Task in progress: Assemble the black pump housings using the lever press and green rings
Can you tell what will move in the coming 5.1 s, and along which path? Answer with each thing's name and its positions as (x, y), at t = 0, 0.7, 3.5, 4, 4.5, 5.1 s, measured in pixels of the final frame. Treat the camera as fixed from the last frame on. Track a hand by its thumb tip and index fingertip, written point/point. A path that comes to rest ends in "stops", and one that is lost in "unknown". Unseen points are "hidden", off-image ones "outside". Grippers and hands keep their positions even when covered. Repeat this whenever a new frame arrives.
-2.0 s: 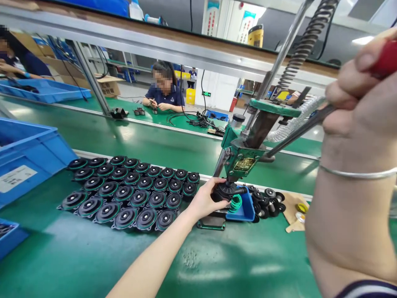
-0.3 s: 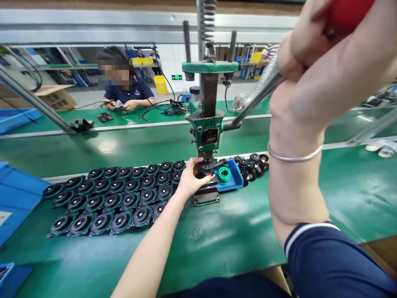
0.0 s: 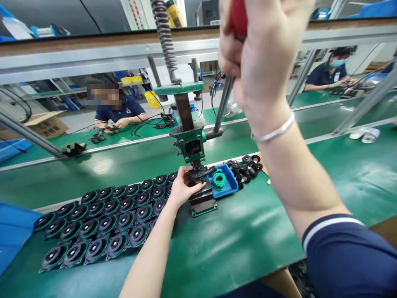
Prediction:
press lever with red knob: (225, 95) (217, 74) hidden (209, 83) stops
black pump housing with cover: (197, 175) (201, 183) (367, 156) (357, 162) hidden hidden
black pump housing with green ring: (158, 225) (158, 225) (158, 225) (158, 225) (156, 227) (212, 226)
black pump cover: hidden hidden (298, 185) (305, 191) (276, 213) (231, 219)
right hand: (341, 16)/(223, 16) (305, 21)/outside (359, 157)/(370, 152) (297, 192)/(300, 190) (271, 223)/(270, 213) (219, 222)/(221, 216)

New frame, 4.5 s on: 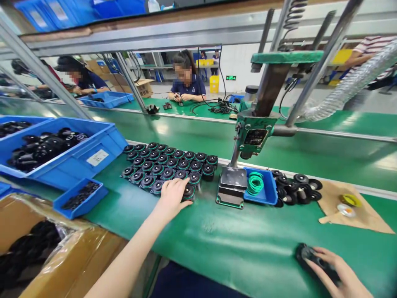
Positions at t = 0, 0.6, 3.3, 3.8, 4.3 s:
black pump housing with green ring: (187, 192) (233, 223) (236, 173) (237, 170) (236, 169)
black pump cover: (313, 260) (251, 227) (242, 168) stops
left hand: (191, 199)/(191, 180) (235, 238)/(233, 208) (244, 180)/(241, 161) stops
right hand: (306, 266)/(308, 256) (246, 223)/(249, 219) unknown

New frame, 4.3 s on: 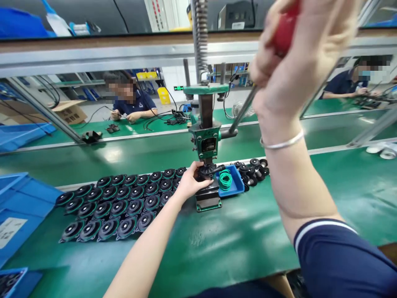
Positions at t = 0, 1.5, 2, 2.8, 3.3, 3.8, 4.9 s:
black pump housing with green ring: (203, 175) (319, 196) outside outside outside outside hidden
black pump cover: (207, 170) (331, 191) outside outside outside outside hidden
black pump cover: hidden hidden hidden hidden hidden outside (280, 224)
left hand: (212, 182)/(204, 167) (218, 218)/(211, 195) unknown

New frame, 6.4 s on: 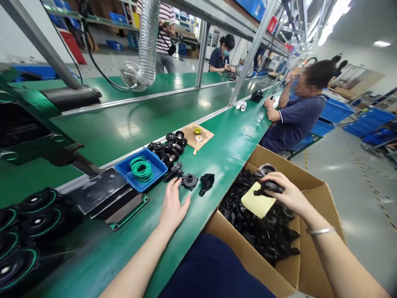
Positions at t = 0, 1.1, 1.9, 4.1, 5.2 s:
black pump housing with green ring: hidden outside (124, 248) (51, 216) (65, 201)
black pump cover: (270, 187) (166, 223) (150, 213) (77, 188) (89, 178)
black pump cover: (266, 171) (200, 164) stops
left hand: (188, 194)/(183, 179) (28, 280)/(9, 253) (143, 255)/(115, 233) (93, 204)/(59, 182) (103, 188)/(74, 169)
right hand: (264, 191)/(261, 183) (170, 224)/(157, 214) (141, 221)/(141, 212) unknown

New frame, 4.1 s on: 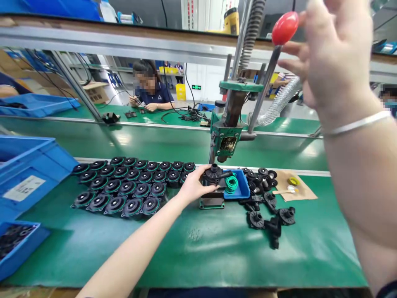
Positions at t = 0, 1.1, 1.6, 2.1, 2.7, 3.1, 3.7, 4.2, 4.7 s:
press lever with red knob: (265, 83) hidden (272, 108) (274, 112) (261, 90) stops
black pump housing with green ring: (211, 181) (214, 177) (215, 174) (214, 173) (246, 225) (320, 252) (386, 215) hidden hidden
black pump cover: (215, 173) (218, 170) (218, 169) (217, 167) (255, 223) (307, 220) outside hidden hidden
black pump housing with green ring: (150, 206) (150, 206) (150, 206) (150, 206) (150, 206) (150, 206) (156, 206) (212, 225) (213, 225)
black pump cover: (274, 229) (274, 229) (274, 229) (274, 229) (274, 229) (274, 229) (274, 229) (266, 234) (234, 216)
left hand: (217, 187)/(213, 167) (222, 181)/(218, 163) (222, 180)/(217, 163) (223, 180)/(217, 163) (249, 232)/(250, 209) (307, 294)/(307, 246) (162, 209)/(159, 191) (214, 238)/(210, 209) (215, 238)/(211, 216)

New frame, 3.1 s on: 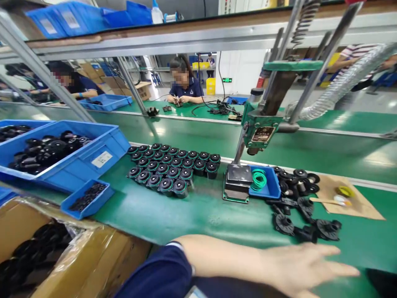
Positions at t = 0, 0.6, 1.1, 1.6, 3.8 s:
black pump housing with green ring: (381, 281) outside hidden hidden hidden
black pump cover: (365, 238) outside hidden hidden hidden
black pump housing with green ring: (179, 187) (186, 187) (235, 215) (235, 214) (245, 166)
black pump cover: (306, 234) (306, 234) (297, 239) (259, 211) (250, 161)
left hand: outside/(358, 268) (189, 190)/(188, 175) (235, 228)/(234, 200) (236, 228)/(234, 207) (251, 174)/(248, 155)
right hand: (311, 250)/(322, 233) (396, 235)/(383, 225) (297, 246)/(293, 230) (261, 215)/(258, 208) unknown

